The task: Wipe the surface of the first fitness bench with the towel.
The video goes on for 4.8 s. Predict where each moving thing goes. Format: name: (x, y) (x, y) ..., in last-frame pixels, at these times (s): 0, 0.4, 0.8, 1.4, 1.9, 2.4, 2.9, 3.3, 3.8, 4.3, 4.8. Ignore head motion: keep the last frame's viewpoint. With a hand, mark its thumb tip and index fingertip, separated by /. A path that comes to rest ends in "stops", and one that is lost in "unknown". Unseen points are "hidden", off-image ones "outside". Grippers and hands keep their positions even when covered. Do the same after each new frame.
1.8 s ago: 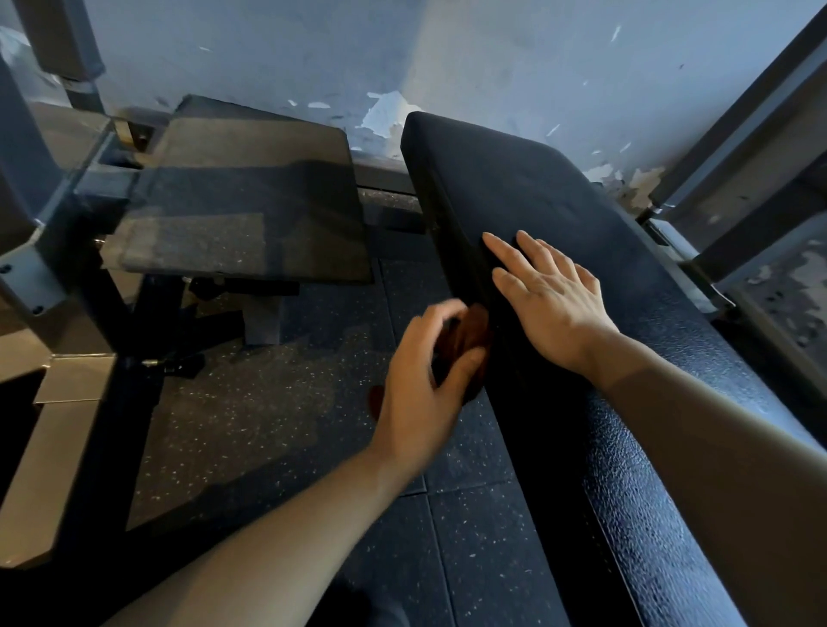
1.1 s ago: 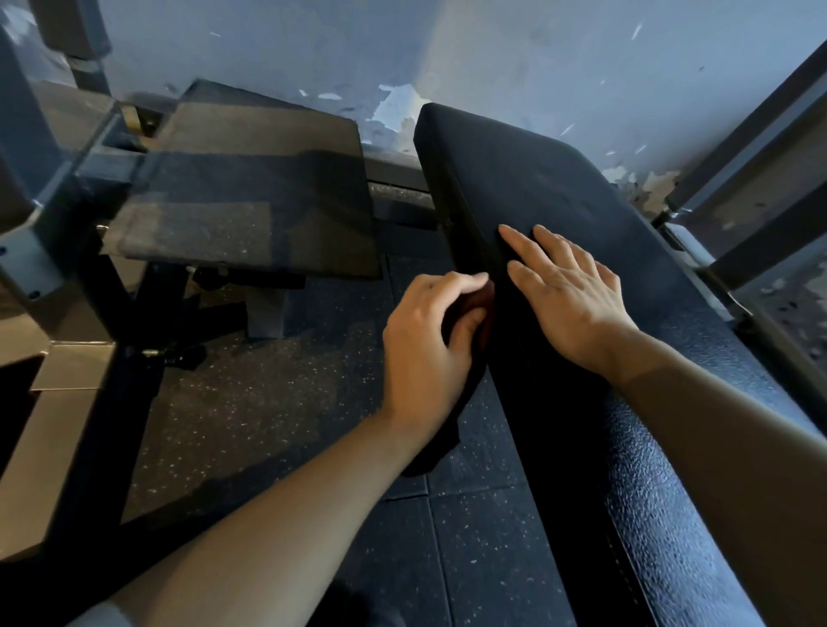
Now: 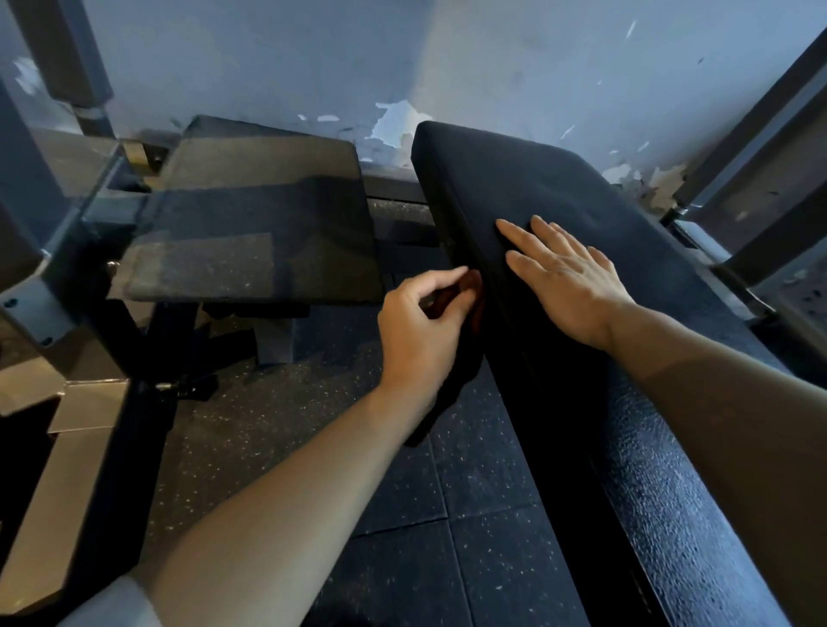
dark red towel: (463, 330) (435, 293) (433, 283) (445, 273) (437, 238) (445, 293) (443, 287) (443, 280) (401, 211) (447, 294) (419, 176)
left hand: (468, 290)/(465, 264) (434, 223)/(435, 202) (434, 218)/(431, 194) (451, 266)/(447, 236) (427, 243)/(428, 206) (453, 249)/(449, 233) (443, 230)/(438, 231) (445, 248)/(441, 227) (417, 201)/(397, 184) (438, 239)/(426, 219) (426, 166)/(419, 163)
right hand: (512, 256)/(500, 216) (511, 243)/(500, 202) (508, 237)/(496, 196) (509, 231)/(498, 191) (506, 227)/(496, 189) (506, 226)/(496, 187) (505, 226)/(495, 188) (506, 228)/(494, 188) (506, 225)/(496, 187) (501, 223)/(492, 187) (464, 184)/(446, 156)

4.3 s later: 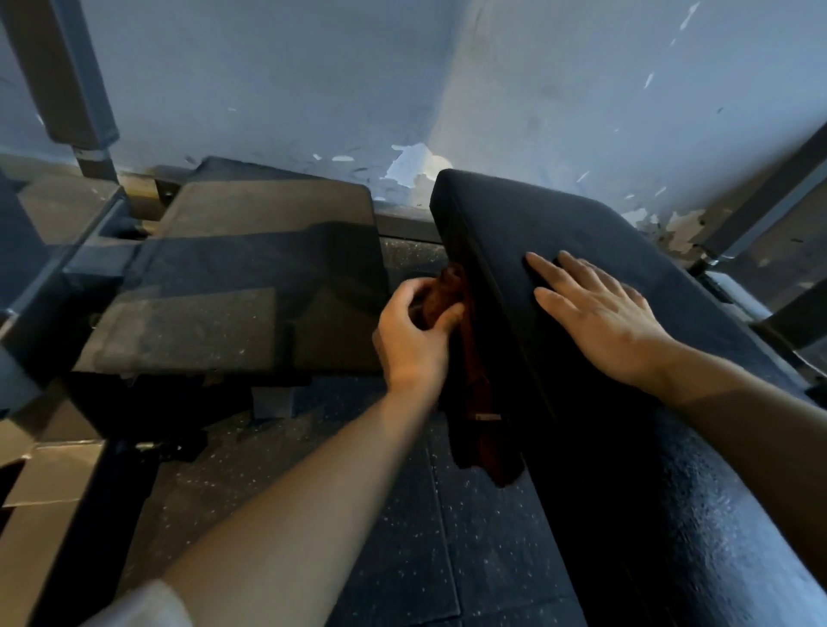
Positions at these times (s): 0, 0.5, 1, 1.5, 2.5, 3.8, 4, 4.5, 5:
dark red towel: (472, 368) (440, 231) (435, 214) (432, 206) (451, 303) (568, 257) (611, 299) (725, 474) outside
left hand: (463, 305)/(449, 282) (448, 221)/(441, 217) (439, 224)/(430, 192) (436, 206)/(436, 177) (457, 279)/(459, 255) (582, 260)/(603, 221) (636, 305)/(668, 271) (743, 494)/(813, 462) outside
right hand: (536, 290)/(524, 247) (491, 243)/(471, 211) (489, 235)/(469, 203) (490, 235)/(471, 200) (481, 285)/(479, 235) (655, 361)/(646, 352) (699, 424)/(695, 406) outside outside

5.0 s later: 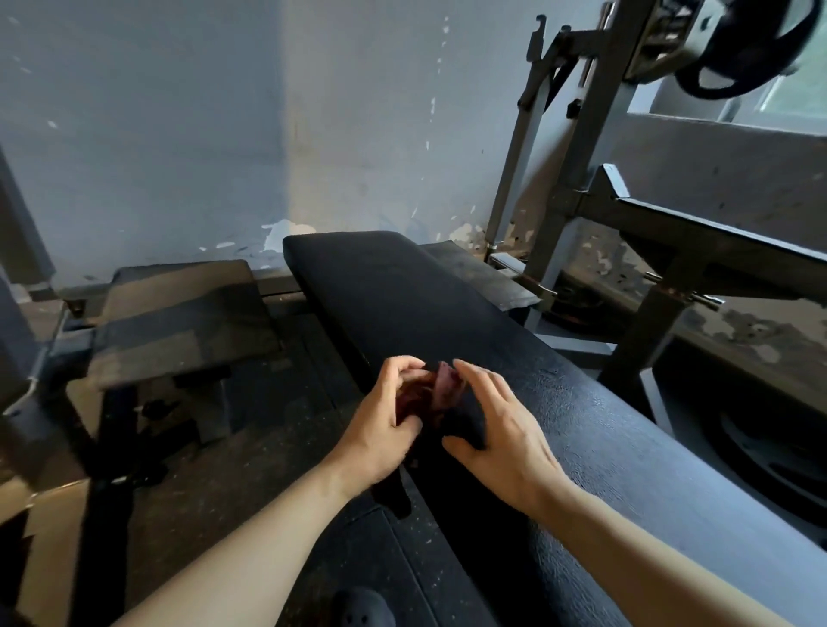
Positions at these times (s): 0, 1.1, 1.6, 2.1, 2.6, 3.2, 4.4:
dark red towel: (426, 401) (357, 387) (354, 359) (441, 456) outside outside outside
left hand: (409, 421)/(428, 366) (349, 393)/(357, 360) (361, 355)/(358, 347) (448, 463)/(448, 459) outside outside outside
right hand: (446, 440)/(447, 365) (435, 411)/(435, 388) (434, 409)/(434, 386) (498, 465)/(484, 437) (607, 600)/(576, 539) outside/(599, 560) (629, 626)/(595, 562)

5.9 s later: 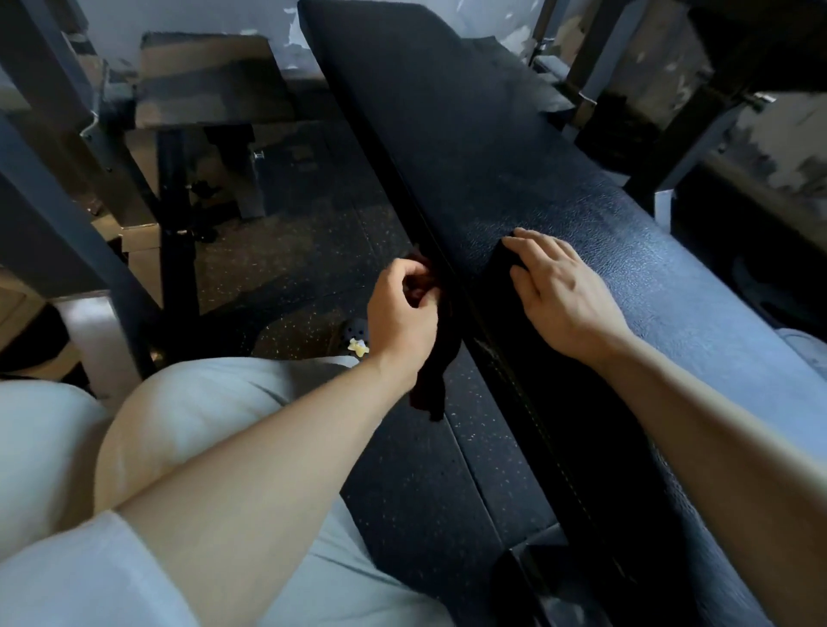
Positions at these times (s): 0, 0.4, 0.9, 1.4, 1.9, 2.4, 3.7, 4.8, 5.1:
dark red towel: (434, 330) (454, 377) (483, 415) (465, 433) (456, 376) (456, 360) (499, 460) (542, 578) (626, 593)
left hand: (434, 288)/(429, 271) (467, 347)/(468, 316) (499, 394)/(494, 380) (483, 367)/(478, 368) (485, 342)/(467, 322) (474, 349)/(464, 345) (523, 462)/(522, 437) (588, 579)/(587, 545) outside
right hand: (516, 269)/(508, 239) (514, 266)/(508, 236) (518, 268)/(512, 239) (517, 269)/(511, 240) (516, 268)/(510, 239) (517, 266)/(511, 238) (608, 418)/(603, 376) (728, 618)/(703, 558) (728, 620)/(703, 560)

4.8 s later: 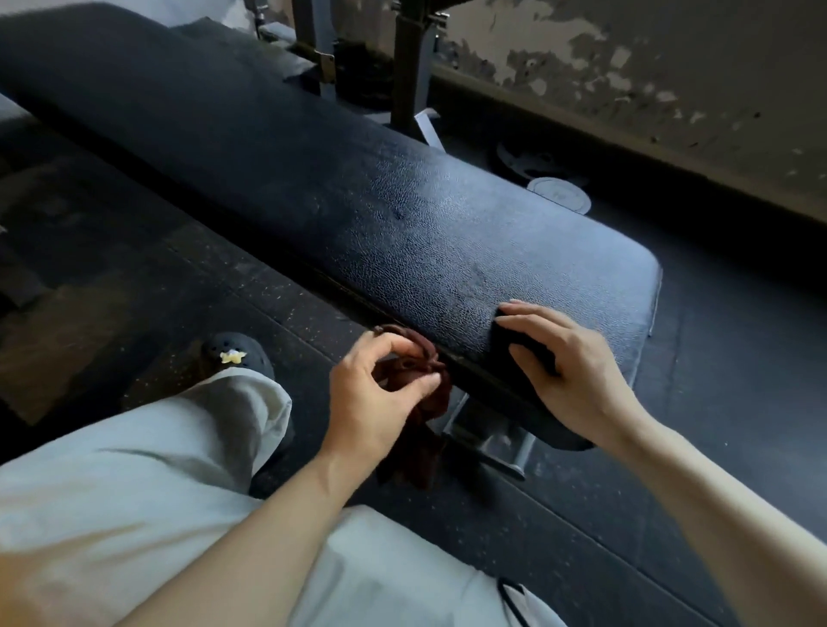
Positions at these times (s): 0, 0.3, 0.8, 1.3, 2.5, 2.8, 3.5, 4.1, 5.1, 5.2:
dark red towel: (413, 394) (455, 365) (437, 363) (402, 380) (358, 353) (334, 332) (346, 213) (537, 415) (431, 394) (432, 402)
left hand: (439, 377)/(427, 357) (483, 390)/(476, 368) (434, 366)/(441, 348) (400, 348)/(408, 329) (365, 322)/(356, 298) (320, 275)/(288, 239) (355, 246)/(385, 231) (474, 352)/(474, 324) (330, 370)/(361, 304) (327, 372)/(360, 305)
right hand: (514, 346)/(495, 325) (515, 347)/(495, 326) (511, 347)/(493, 325) (508, 346)/(490, 326) (442, 311)/(430, 286) (428, 287)/(421, 278) (434, 289)/(430, 272) (535, 406)/(586, 365) (439, 373)/(435, 368) (444, 385)/(439, 370)

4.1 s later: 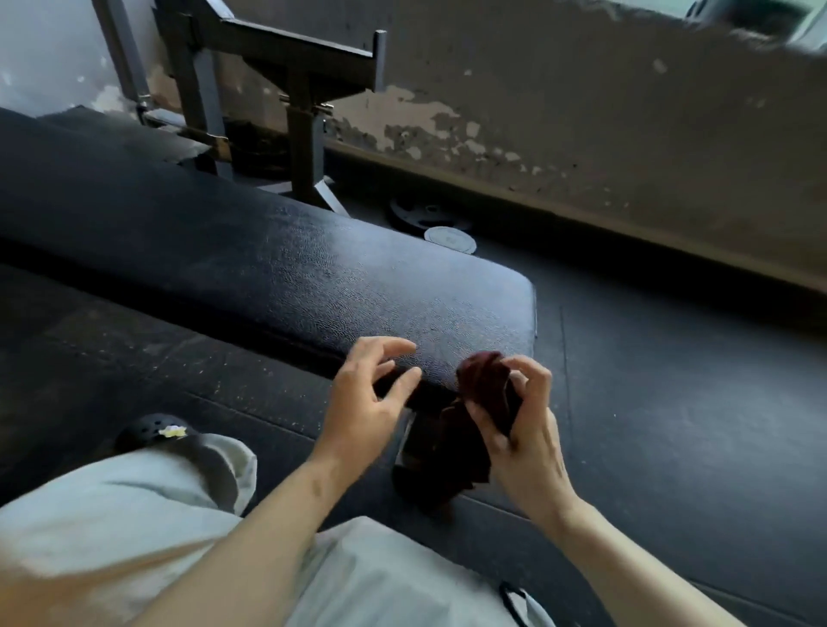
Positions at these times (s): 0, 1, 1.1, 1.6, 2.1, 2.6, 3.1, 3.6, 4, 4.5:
dark red towel: (474, 407) (389, 416) (391, 423) (398, 440) (434, 437) (446, 410) (516, 448) (540, 420) (542, 434) (469, 415)
left hand: (418, 371)/(414, 349) (292, 420)/(312, 354) (289, 423)/(312, 356) (271, 424)/(281, 356) (350, 430)/(380, 376) (377, 428)/(404, 380) (426, 441)/(471, 409) (502, 420)/(508, 390) (498, 414)/(511, 390) (363, 402)/(375, 362)
right hand: (471, 402)/(498, 361) (393, 396)/(388, 394) (398, 406)/(391, 396) (409, 420)/(404, 410) (435, 419)/(427, 407) (468, 416)/(449, 401) (527, 442)/(512, 433) (552, 433)/(545, 416) (556, 446)/(539, 429) (492, 434)/(481, 414)

